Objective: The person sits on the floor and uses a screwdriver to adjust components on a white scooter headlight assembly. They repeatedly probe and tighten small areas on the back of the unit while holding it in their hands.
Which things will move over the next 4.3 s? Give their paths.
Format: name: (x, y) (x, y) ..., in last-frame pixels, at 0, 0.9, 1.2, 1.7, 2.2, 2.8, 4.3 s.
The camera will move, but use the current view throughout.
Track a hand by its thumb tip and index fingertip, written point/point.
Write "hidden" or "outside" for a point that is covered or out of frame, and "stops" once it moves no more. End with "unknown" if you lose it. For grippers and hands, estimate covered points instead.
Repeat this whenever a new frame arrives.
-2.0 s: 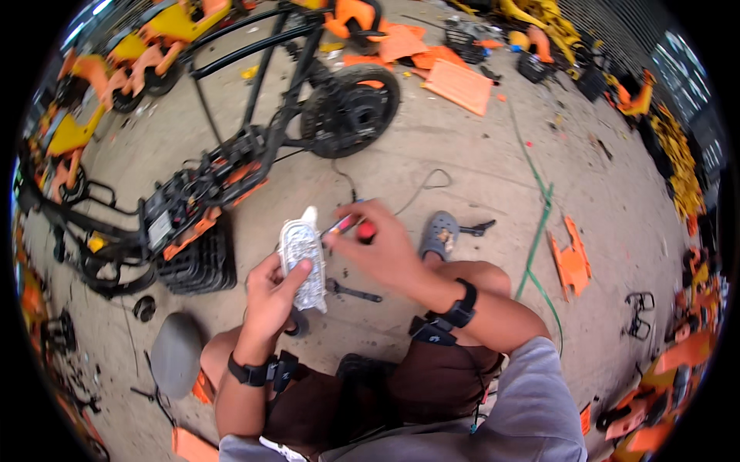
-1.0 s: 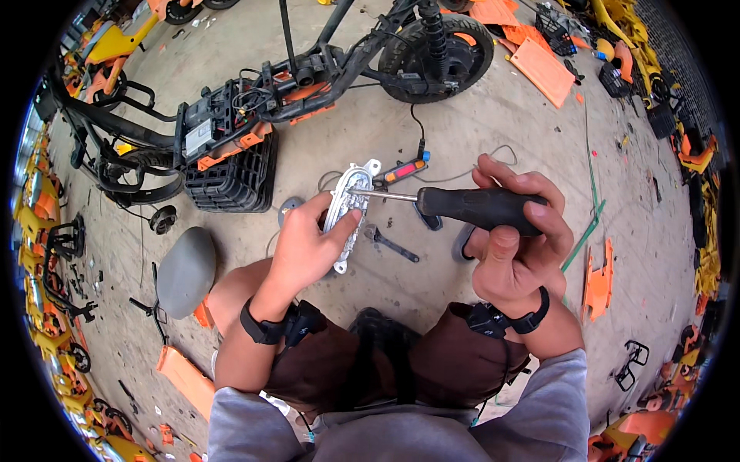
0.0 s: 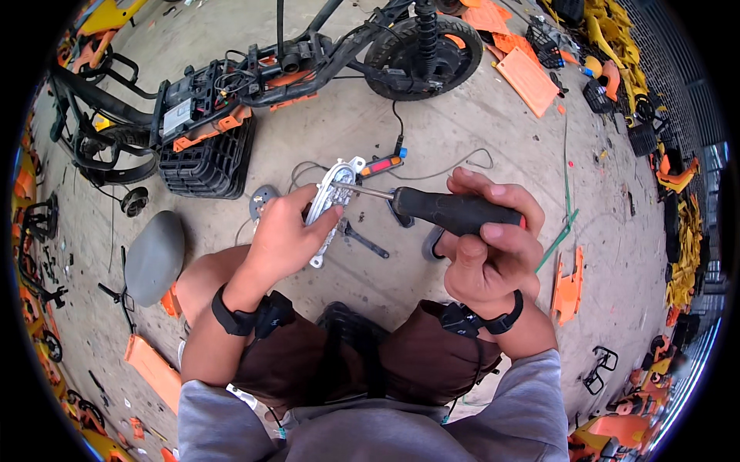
black and red screwdriver: (435, 208) (428, 196) (429, 200) (433, 199) (440, 195) (423, 197) (402, 246)
right hand: (459, 249)/(487, 222) (451, 221)/(512, 167) (444, 226)/(516, 178) (441, 222)/(526, 167) (459, 225)/(543, 175) (433, 219)/(509, 180) (386, 285)/(438, 265)

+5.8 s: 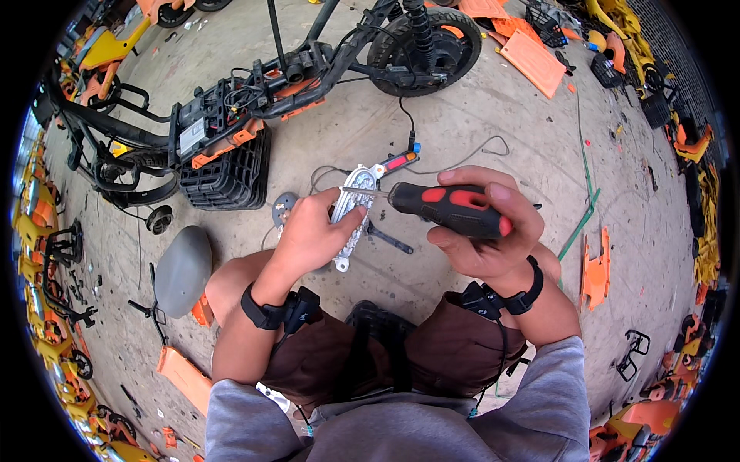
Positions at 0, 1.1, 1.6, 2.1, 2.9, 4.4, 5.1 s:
white scooter headlight assembly: (353, 214) (338, 211) (311, 205) (331, 208) (320, 211) (325, 214) (326, 216)
black and red screwdriver: (428, 204) (416, 172) (387, 173) (422, 175) (415, 164) stops
left hand: (362, 211)/(346, 215) (350, 201)/(339, 210) (320, 195)/(306, 203) (337, 200)/(323, 208) (327, 201)/(315, 208) (335, 205)/(320, 212) (336, 206)/(322, 211)
right hand: (420, 244)/(488, 182) (447, 194)/(465, 132) (429, 191)/(439, 141) (444, 196)/(457, 137) (431, 185)/(442, 131) (440, 185)/(447, 140) (443, 183)/(445, 149)

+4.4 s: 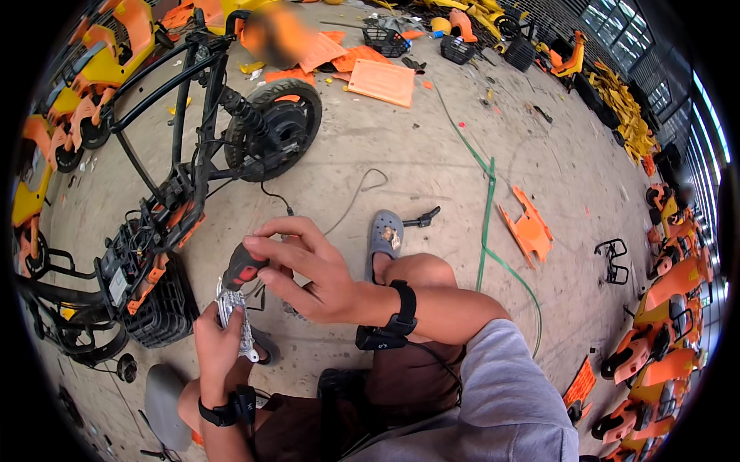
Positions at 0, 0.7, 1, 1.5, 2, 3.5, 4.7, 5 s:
white scooter headlight assembly: (235, 319) (236, 320) (234, 323) (239, 314) (239, 316) (240, 315) (246, 303) (238, 298)
black and red screwdriver: (240, 269) (243, 267) (237, 267) (249, 262) (245, 268) (246, 262) (265, 254) (292, 214)
left hand: (238, 309)/(231, 319) (239, 309)/(232, 317) (238, 311)/(231, 323) (243, 310)/(234, 318) (241, 311)/(232, 316) (243, 311)/(234, 318) (247, 301)/(242, 307) (239, 294)/(242, 298)
right hand: (273, 271)/(252, 241) (274, 269)/(257, 246) (271, 264)/(254, 242) (289, 253)/(280, 231) (288, 255)/(279, 238) (284, 256)/(272, 233) (305, 244)/(319, 195) (344, 200)/(370, 158)

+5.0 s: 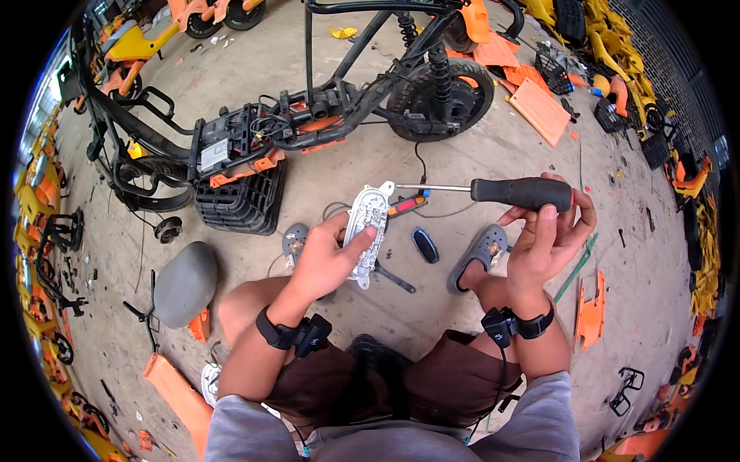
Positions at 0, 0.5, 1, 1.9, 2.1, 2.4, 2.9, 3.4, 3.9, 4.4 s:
white scooter headlight assembly: (365, 233) (364, 231) (363, 234) (352, 230) (351, 223) (353, 221) (353, 222) (349, 218) (348, 217) (357, 225)
black and red screwdriver: (490, 192) (475, 213) (473, 218) (458, 207) (482, 216) (475, 236) (459, 237) (451, 244) (443, 241) (487, 229)
left hand: (372, 230)/(367, 234) (370, 227)/(368, 230) (369, 229)/(368, 230) (358, 222)/(357, 225) (353, 214)/(357, 219) (354, 208)/(359, 215) (356, 213)/(358, 214) (350, 212)/(353, 210) (350, 215)/(351, 212) (362, 225)/(360, 223)
right hand: (546, 209)/(575, 188) (517, 229)/(560, 202) (510, 237)/(555, 208) (479, 226)/(518, 176) (517, 229)/(558, 181) (520, 240)/(553, 187) (497, 250)/(531, 187) (453, 262)/(493, 211) (451, 262)/(491, 216) (497, 217)/(535, 173)

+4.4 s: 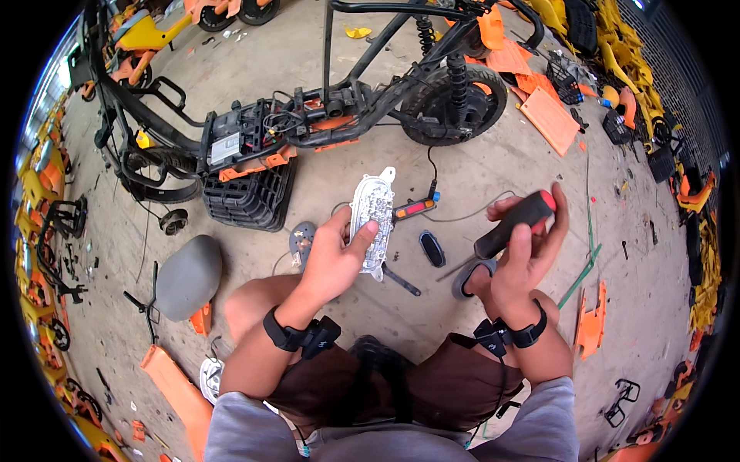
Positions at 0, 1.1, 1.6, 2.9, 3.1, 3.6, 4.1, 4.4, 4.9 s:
white scooter headlight assembly: (371, 225) (399, 244) (401, 245) (402, 245) (401, 244) (390, 245) (390, 243) (402, 241) (430, 227)
black and red screwdriver: (501, 234) (450, 239) (452, 241) (451, 239) (451, 239) (432, 242) (438, 244) (444, 237) (467, 238)
left hand: (376, 225)/(374, 224) (397, 249)/(400, 240) (399, 250)/(401, 242) (401, 250)/(403, 241) (401, 249)/(403, 241) (383, 248)/(390, 234) (373, 240)/(381, 225) (393, 238)/(399, 233) (404, 266)/(410, 225)
right hand: (512, 223)/(548, 182) (413, 239)/(423, 209) (414, 242)/(425, 215) (415, 239)/(425, 224) (413, 239)/(424, 222) (403, 239)/(406, 227) (409, 235)/(410, 231) (416, 229)/(415, 236) (449, 213)/(447, 218)

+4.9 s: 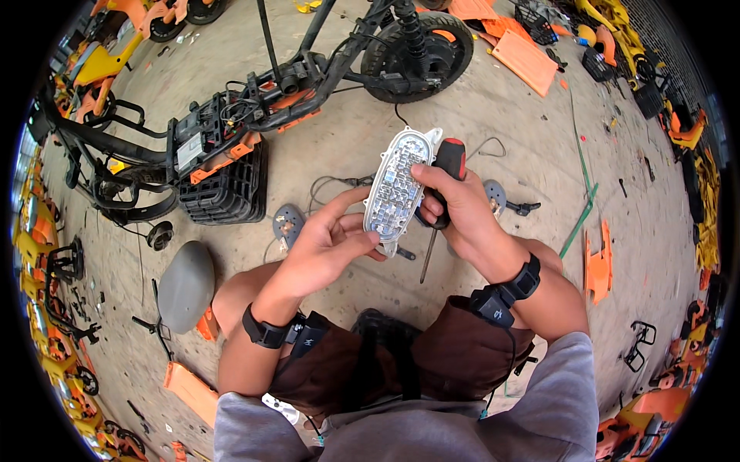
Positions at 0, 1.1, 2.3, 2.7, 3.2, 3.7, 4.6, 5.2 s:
white scooter headlight assembly: (399, 188) (393, 188) (392, 188) (392, 188) (388, 203) (382, 209) (350, 191) (356, 193)
black and red screwdriver: (443, 194) (442, 195) (442, 194) (445, 192) (438, 200) (430, 205) (435, 205) (439, 199)
left hand: (376, 235)/(377, 189) (375, 230)/(377, 188) (370, 228)/(373, 188) (370, 231)/(370, 190) (383, 215)/(370, 180) (379, 212)/(374, 196) (343, 189)/(344, 175) (347, 190)/(349, 177)
right hand: (417, 169)/(418, 175) (411, 173)/(415, 179) (410, 172)/(415, 181) (411, 173)/(418, 180) (402, 194)/(410, 192) (397, 196)/(404, 197) (396, 203)/(394, 177) (399, 193)/(399, 178)

